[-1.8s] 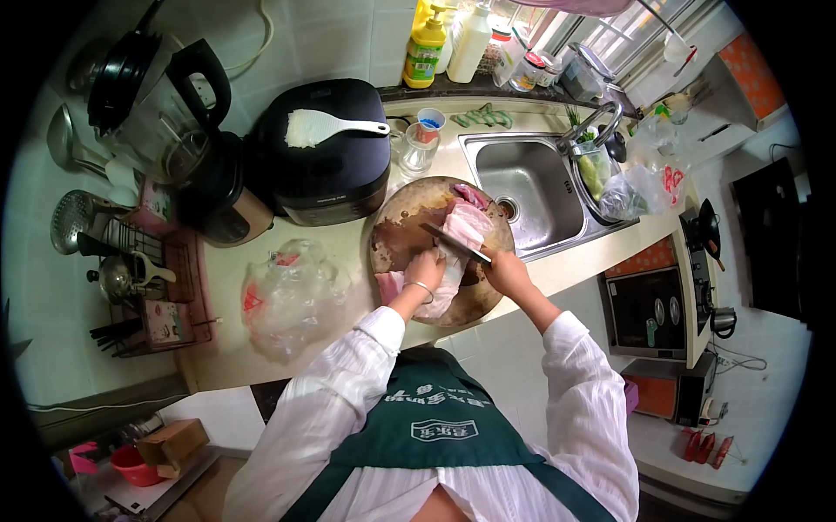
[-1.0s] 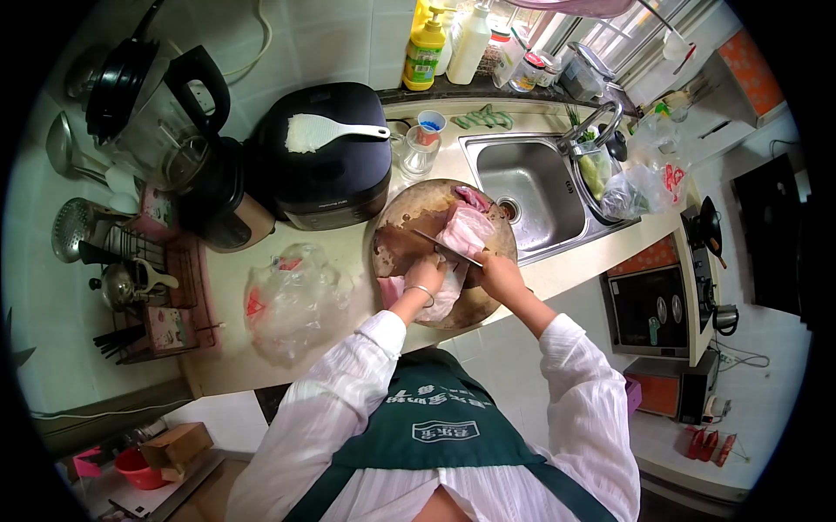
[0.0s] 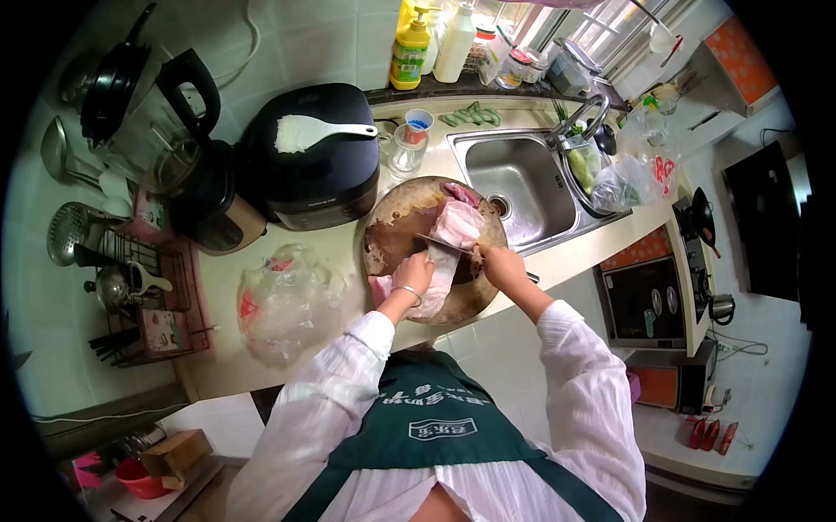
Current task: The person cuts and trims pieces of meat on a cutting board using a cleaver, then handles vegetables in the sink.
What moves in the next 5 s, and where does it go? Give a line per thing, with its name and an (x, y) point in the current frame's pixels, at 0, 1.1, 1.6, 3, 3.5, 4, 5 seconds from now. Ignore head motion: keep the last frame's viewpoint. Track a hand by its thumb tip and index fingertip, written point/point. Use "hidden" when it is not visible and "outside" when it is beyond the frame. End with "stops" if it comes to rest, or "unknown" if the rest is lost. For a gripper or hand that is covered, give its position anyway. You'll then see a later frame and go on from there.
steel cleaver with black handle: (453, 247) (475, 227) (423, 256) (428, 260) (418, 255) (434, 258) (422, 264)
fatty pork slab with skin: (435, 281) (416, 276) (418, 272) (423, 277) (425, 274) (427, 273) (427, 282)
left hand: (431, 261)/(426, 261) (417, 242)/(408, 234) (437, 295)/(429, 267) (436, 297)/(425, 277) (436, 300)/(424, 282) (435, 296)/(426, 277) (433, 302)/(420, 285)
right hand: (482, 263)/(480, 257) (479, 259)/(481, 253) (458, 277)/(456, 269) (461, 270)/(462, 265) (451, 265)/(452, 257) (465, 267)/(464, 260) (456, 281)/(455, 272)

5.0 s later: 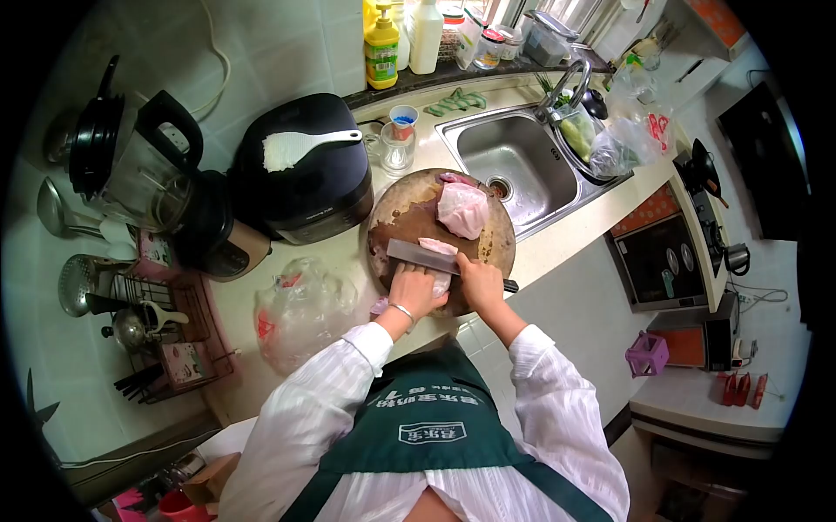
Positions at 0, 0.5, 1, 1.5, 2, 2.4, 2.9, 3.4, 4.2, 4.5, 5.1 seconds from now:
steel cleaver with black handle: (428, 258) (436, 261) (422, 257) (436, 257) (427, 252) (414, 250) (435, 249) (420, 244) (467, 205) (486, 232) (421, 272)
fatty pork slab with skin: (436, 275) (435, 277) (434, 277) (434, 273) (432, 270) (432, 272) (434, 271) (432, 266) (424, 265) (425, 271) (419, 283)
left hand: (445, 295)/(430, 280) (444, 297)/(432, 276) (446, 296)/(430, 284) (444, 294)/(428, 284) (444, 293)/(428, 280) (444, 292)/(431, 274) (443, 291)/(431, 266) (444, 293)/(432, 268) (445, 288)/(430, 255) (425, 275)/(405, 263) (447, 301)/(441, 278)
right hand: (465, 270)/(462, 262) (470, 267)/(471, 263) (459, 259)/(460, 257) (472, 260)/(469, 257) (462, 253)/(462, 250) (452, 252)/(451, 248) (468, 252)/(467, 249) (455, 245)/(454, 241) (482, 236)/(482, 227) (496, 262)/(498, 256) (459, 271)/(457, 266)

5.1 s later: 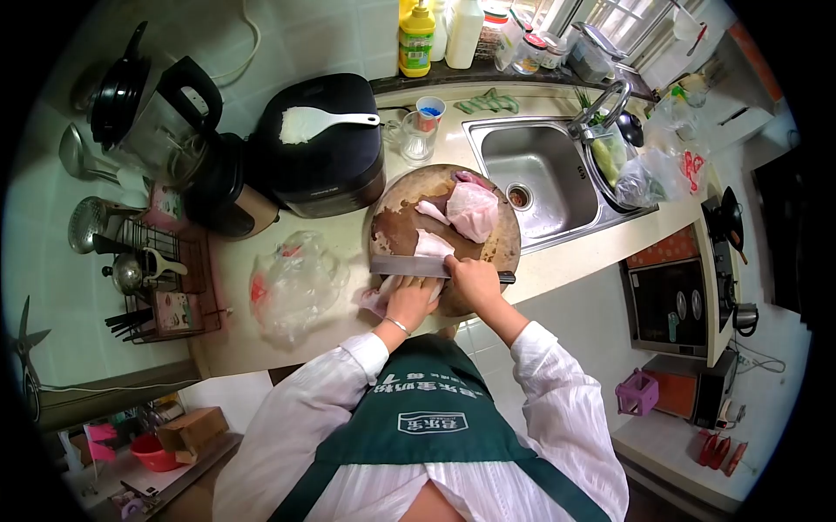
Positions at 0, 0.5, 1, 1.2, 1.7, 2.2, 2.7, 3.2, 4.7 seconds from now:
steel cleaver with black handle: (417, 266) (415, 263) (411, 263) (419, 263) (420, 260) (425, 260) (424, 259) (455, 235) (422, 252)
right hand: (454, 272)/(454, 266) (453, 269)/(450, 263) (451, 269)/(449, 263) (456, 268)/(455, 262) (457, 268)/(457, 264) (462, 266)/(461, 261) (461, 267)/(460, 261) (477, 258)/(472, 247) (454, 253)/(453, 245)

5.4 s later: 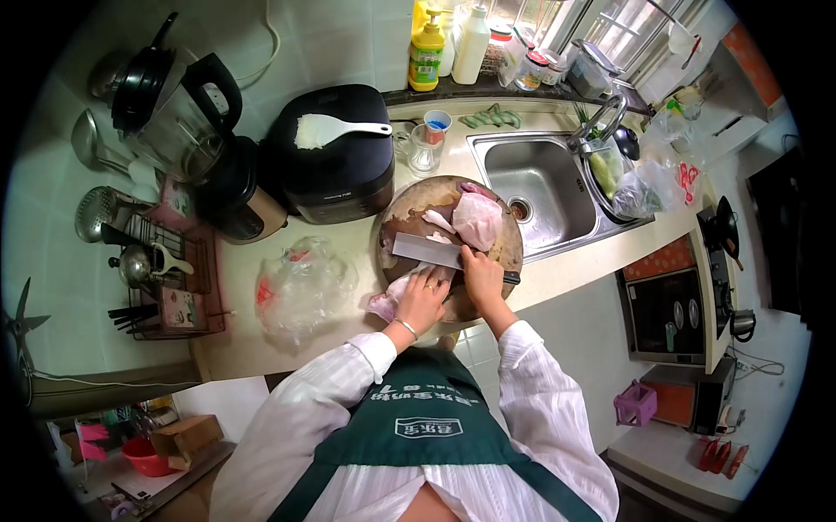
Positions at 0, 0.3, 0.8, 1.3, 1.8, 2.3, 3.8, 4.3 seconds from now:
steel cleaver with black handle: (434, 252) (432, 250) (428, 234) (454, 237) (436, 233) (433, 228) (510, 234) (433, 236)
fatty pork slab with skin: (410, 283) (411, 282) (416, 275) (422, 275) (421, 275) (427, 278) (439, 251) (433, 253)
left hand: (441, 304)/(444, 284) (441, 303)/(444, 285) (441, 305)/(443, 285) (440, 302)/(442, 279) (438, 285)/(440, 279) (443, 289)/(442, 285) (418, 295)/(432, 288) (419, 288)/(429, 274)
right hand: (464, 259)/(462, 253) (469, 258)/(466, 250) (465, 244)/(464, 241) (478, 252)/(473, 242) (474, 241)/(470, 238) (468, 236)/(463, 233) (526, 264)/(523, 260) (467, 247)/(467, 243)

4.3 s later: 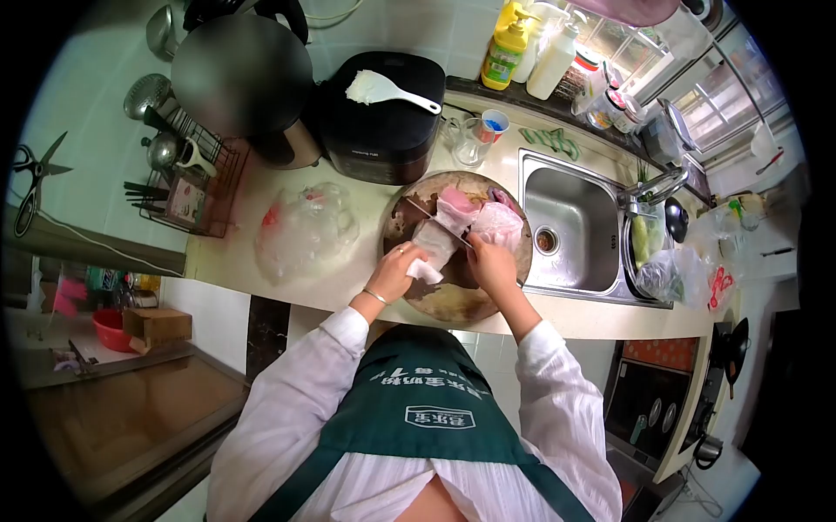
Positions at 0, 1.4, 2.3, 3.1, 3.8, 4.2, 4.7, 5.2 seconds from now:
steel cleaver with black handle: (443, 226) (431, 219) (433, 268) (401, 286) (394, 288) (399, 289) (390, 285) (387, 272)
fatty pork slab with skin: (435, 241) (433, 250) (428, 255) (429, 257) (423, 257) (414, 260) (403, 257) (404, 259)
left hand: (408, 269)/(423, 259) (419, 263)/(433, 245) (403, 276)/(401, 274) (400, 292)/(400, 282) (406, 298)/(411, 301) (405, 300)/(410, 306) (407, 307)/(413, 305) (379, 279)/(385, 278)
right hand: (471, 250)/(473, 246) (456, 238)/(456, 233) (450, 294)/(454, 286) (429, 293)/(435, 286) (422, 294)/(428, 288) (427, 295)/(433, 286) (418, 288)/(424, 279) (421, 294)/(421, 280)

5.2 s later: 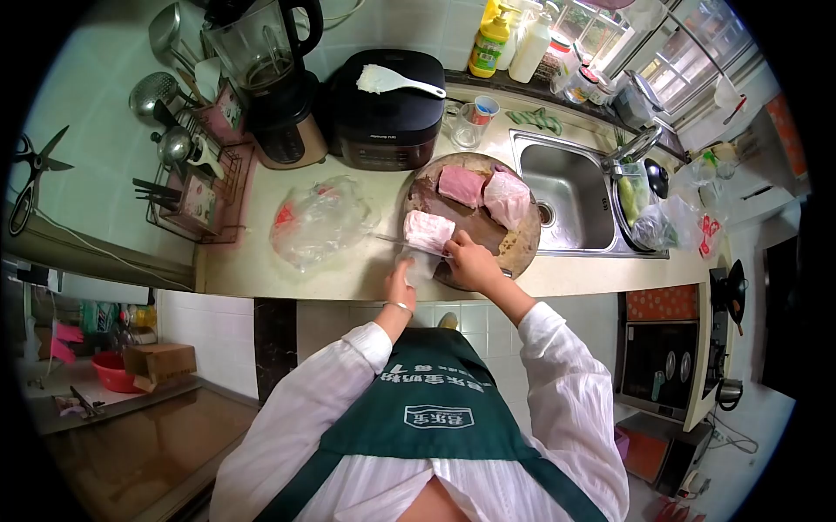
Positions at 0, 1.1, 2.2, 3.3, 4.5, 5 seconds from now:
steel cleaver with black handle: (415, 247) (437, 264) (438, 259) (478, 274) (442, 275) (439, 271)
fatty pork slab with skin: (426, 236) (441, 242) (422, 239) (473, 252) (467, 252) (461, 248)
left hand: (404, 259)/(409, 258) (441, 268)/(438, 263) (450, 264)/(447, 265) (469, 277)/(468, 274) (475, 284)/(472, 283) (469, 274)/(465, 281)
right hand: (452, 263)/(449, 250) (469, 263)/(464, 253) (472, 253)/(467, 245) (484, 280)/(484, 269) (475, 282)/(473, 272) (473, 275)/(471, 266)

